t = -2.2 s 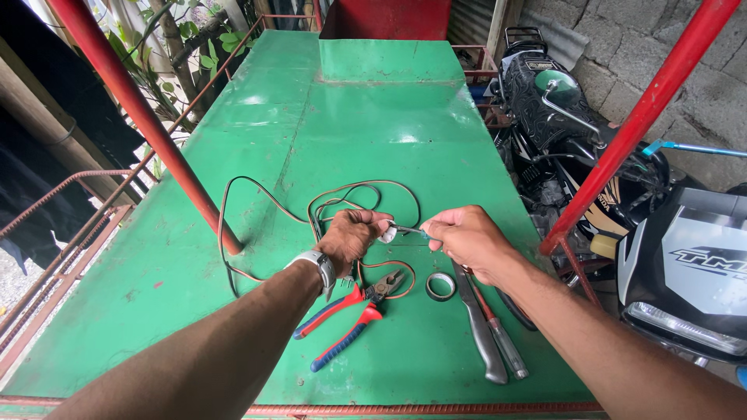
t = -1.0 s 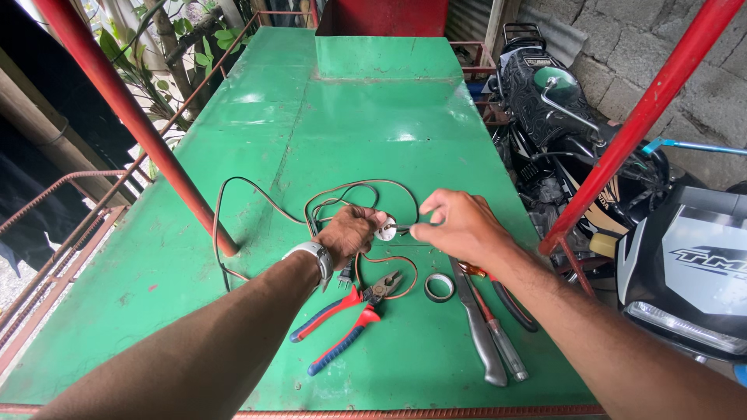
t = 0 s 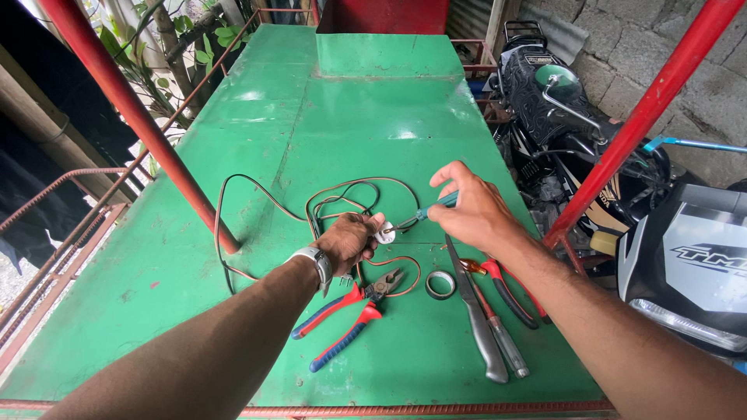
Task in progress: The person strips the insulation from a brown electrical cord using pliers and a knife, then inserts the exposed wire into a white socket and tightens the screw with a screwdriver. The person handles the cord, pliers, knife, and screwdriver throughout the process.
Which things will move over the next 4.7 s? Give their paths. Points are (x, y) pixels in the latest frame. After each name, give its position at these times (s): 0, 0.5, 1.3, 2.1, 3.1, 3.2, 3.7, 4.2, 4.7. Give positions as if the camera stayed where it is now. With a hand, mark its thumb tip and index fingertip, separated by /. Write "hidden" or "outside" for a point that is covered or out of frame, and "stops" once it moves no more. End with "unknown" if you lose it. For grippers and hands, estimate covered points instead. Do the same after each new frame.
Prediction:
right hand: (428, 208)/(435, 179) (430, 206)/(440, 178) (434, 206)/(451, 188) (437, 203)/(438, 197) (432, 208)/(430, 190) (435, 214)/(434, 188) (435, 202)/(445, 193) (435, 203)/(443, 194) (441, 204)/(439, 186)

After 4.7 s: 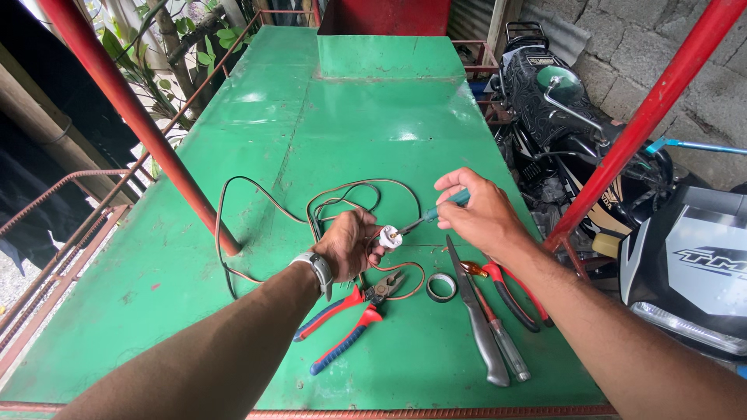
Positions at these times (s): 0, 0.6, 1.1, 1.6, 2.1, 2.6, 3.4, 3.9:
white round socket: (390, 238) (392, 231) (392, 233) (391, 234) (396, 231) (396, 231) (389, 222) (384, 225)
teal-handled screwdriver: (431, 213) (433, 213) (434, 215) (446, 213) (438, 208) (433, 209) (428, 209) (421, 209)
left hand: (373, 221)/(383, 232) (393, 236)/(395, 226) (394, 239)/(394, 230) (392, 236)/(393, 234) (393, 234)/(399, 232) (393, 234)/(400, 230) (387, 230)/(392, 219) (384, 228)/(386, 225)
right hand: (442, 206)/(440, 187) (443, 209)/(444, 185) (444, 206)/(452, 191) (459, 204)/(467, 183) (448, 195)/(457, 186) (441, 196)/(449, 189) (433, 193)/(438, 202) (421, 199)/(431, 203)

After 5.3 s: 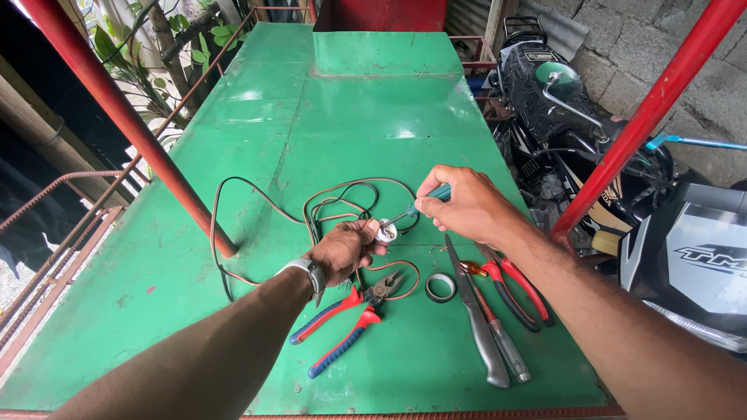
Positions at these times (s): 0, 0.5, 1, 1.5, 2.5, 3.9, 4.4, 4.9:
white round socket: (385, 231) (389, 232) (391, 234) (388, 238) (387, 241) (388, 249) stops
teal-handled screwdriver: (417, 207) (417, 200) (420, 201) (422, 208) (420, 213) (425, 217) (427, 236) (443, 244)
left hand: (379, 222)/(388, 232) (378, 218)/(389, 233) (381, 218)/(390, 235) (379, 223)/(386, 238) (377, 227)/(385, 242) (381, 233)/(388, 249) (383, 235)/(391, 250) (388, 252)/(384, 255)
right hand: (418, 204)/(424, 202) (427, 189)/(428, 161) (427, 190)/(435, 171) (425, 185)/(443, 181) (430, 203)/(439, 188) (435, 207)/(440, 193) (429, 209)/(437, 211) (446, 233)/(445, 240)

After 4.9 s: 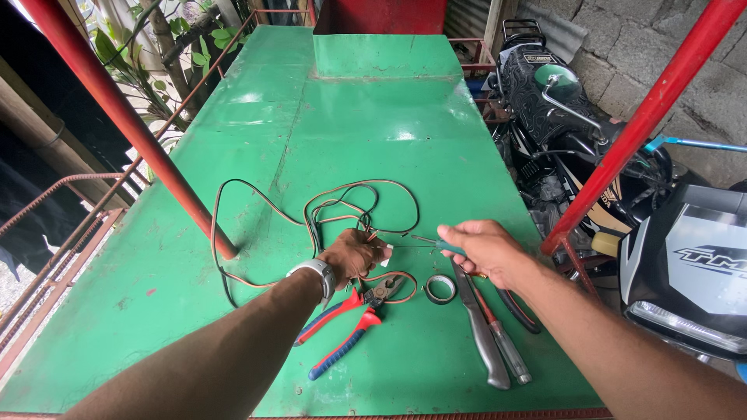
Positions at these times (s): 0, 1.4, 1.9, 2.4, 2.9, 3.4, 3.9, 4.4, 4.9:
white round socket: (385, 254) (376, 268) (368, 277) stops
teal-handled screwdriver: (444, 245) (429, 261) (448, 278) stops
left hand: (389, 254)/(384, 257) (380, 246)/(385, 241) (399, 226)/(395, 225) (415, 234)/(404, 233) (415, 236)/(409, 233) (419, 243)/(418, 241) (412, 225)/(411, 221) stops
right hand: (446, 235)/(445, 242) (426, 298)/(430, 290) (428, 240)/(434, 236) (422, 223)/(422, 229) (423, 228)/(423, 234) (427, 235)/(433, 246) (428, 219)/(428, 225) (419, 220)/(420, 221) (415, 223)/(419, 218)

